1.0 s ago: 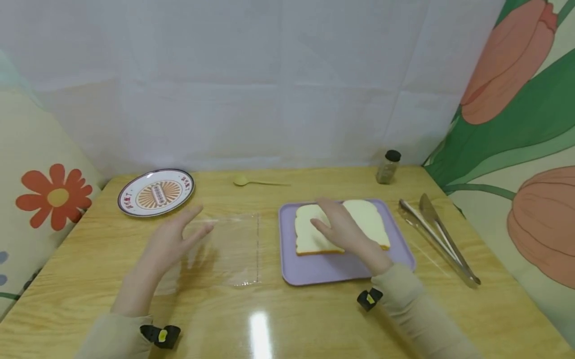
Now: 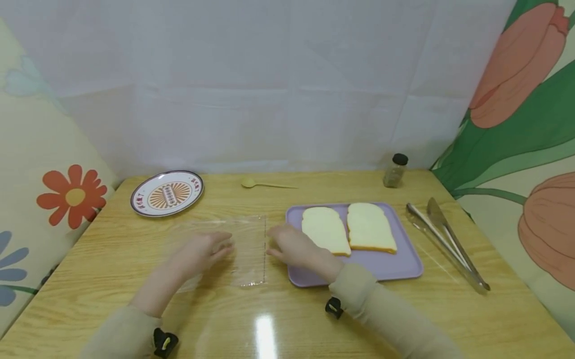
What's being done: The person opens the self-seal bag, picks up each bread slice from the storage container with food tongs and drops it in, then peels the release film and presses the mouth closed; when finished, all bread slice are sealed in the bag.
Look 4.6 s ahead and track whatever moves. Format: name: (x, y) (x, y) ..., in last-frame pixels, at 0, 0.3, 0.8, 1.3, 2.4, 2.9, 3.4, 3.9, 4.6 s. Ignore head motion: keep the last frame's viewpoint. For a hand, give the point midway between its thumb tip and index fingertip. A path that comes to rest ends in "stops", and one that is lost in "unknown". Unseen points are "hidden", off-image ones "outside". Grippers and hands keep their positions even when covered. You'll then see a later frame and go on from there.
left hand: (215, 241) (218, 252) (210, 250) (205, 256) (205, 254) (204, 250) (208, 247) (200, 241) (201, 243)
right hand: (250, 244) (244, 254) (237, 254) (236, 254) (235, 253) (237, 255) (237, 255) (239, 257) (220, 248)

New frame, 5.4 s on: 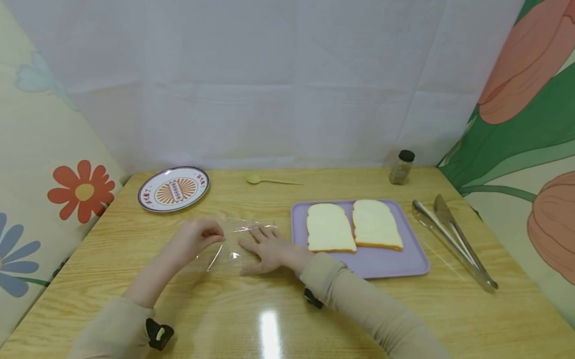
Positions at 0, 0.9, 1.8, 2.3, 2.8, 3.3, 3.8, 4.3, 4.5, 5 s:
left hand: (207, 238) (206, 235) (209, 234) (211, 235) (212, 234) (209, 233) (208, 232) (207, 231) (204, 231) (201, 226)
right hand: (223, 253) (228, 250) (228, 250) (227, 252) (227, 253) (249, 234) (306, 224) (366, 227) (391, 224) (433, 230)

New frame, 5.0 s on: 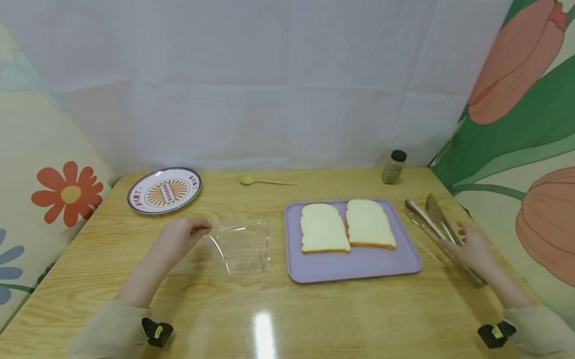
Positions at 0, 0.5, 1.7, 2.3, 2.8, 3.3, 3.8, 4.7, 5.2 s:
metal food tongs: (446, 238) (445, 238) (449, 242) (436, 262) (427, 291) (422, 297) (408, 288) (404, 265) (400, 255)
right hand: (426, 229) (428, 238) (423, 244) (410, 265) (403, 296) (398, 303) (386, 295) (380, 269) (378, 259)

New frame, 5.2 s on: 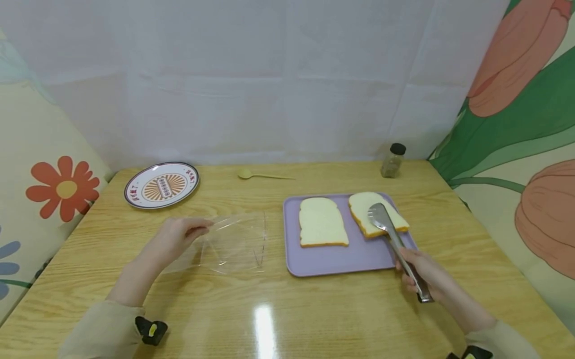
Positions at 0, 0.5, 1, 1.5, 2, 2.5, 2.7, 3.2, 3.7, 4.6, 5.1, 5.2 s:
metal food tongs: (399, 249) (399, 249) (390, 247) (362, 245) (340, 249) (327, 253) (323, 252) (321, 250) (319, 251) (303, 249) stops
white bread slice: (376, 214) (378, 211) (362, 207) (321, 216) (293, 232) (278, 242) (274, 243) (271, 242) (270, 246) (255, 245) stops
left hand: (194, 226) (196, 230) (198, 228) (198, 229) (198, 229) (198, 229) (199, 228) (198, 229) (202, 230) stops
right hand: (377, 254) (377, 253) (369, 252) (346, 253) (324, 256) (310, 255) (306, 252) (307, 253) (305, 253) (292, 252) stops

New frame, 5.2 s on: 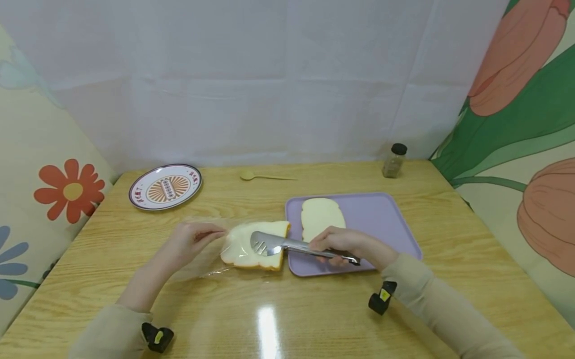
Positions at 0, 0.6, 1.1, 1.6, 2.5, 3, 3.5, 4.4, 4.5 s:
metal food tongs: (303, 248) (297, 248) (294, 249) (292, 250) (286, 252) (281, 252) stops
white bread slice: (255, 245) (250, 245) (247, 246) (245, 248) (239, 250) (235, 250) (236, 245) stops
left hand: (207, 233) (212, 234) (216, 235) (215, 232) (213, 228) (215, 231) (213, 230) (218, 233) (219, 234)
right hand: (292, 251) (287, 252) (285, 252) (283, 254) (277, 255) (273, 256) (270, 253) stops

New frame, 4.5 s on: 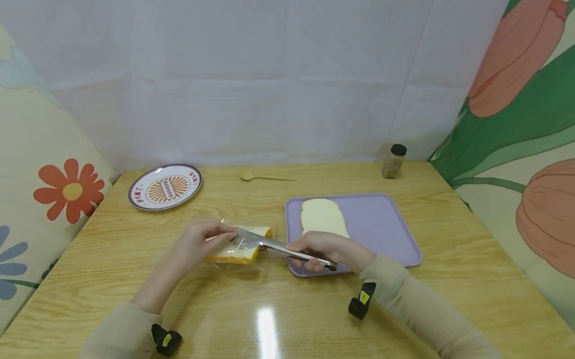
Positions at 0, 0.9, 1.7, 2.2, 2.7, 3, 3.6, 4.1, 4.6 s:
metal food tongs: (279, 248) (276, 253) (272, 254) (287, 254) (281, 253) (277, 254) (284, 251) (316, 243) (365, 244)
white bread slice: (234, 244) (230, 248) (228, 250) (230, 247) (224, 245) (220, 246) stops
left hand: (219, 234) (216, 233) (215, 227) (211, 227) (215, 229) (214, 227) (206, 222) stops
right hand: (269, 253) (265, 256) (264, 260) (276, 257) (271, 257) (266, 258) (275, 255) (307, 251) (346, 249)

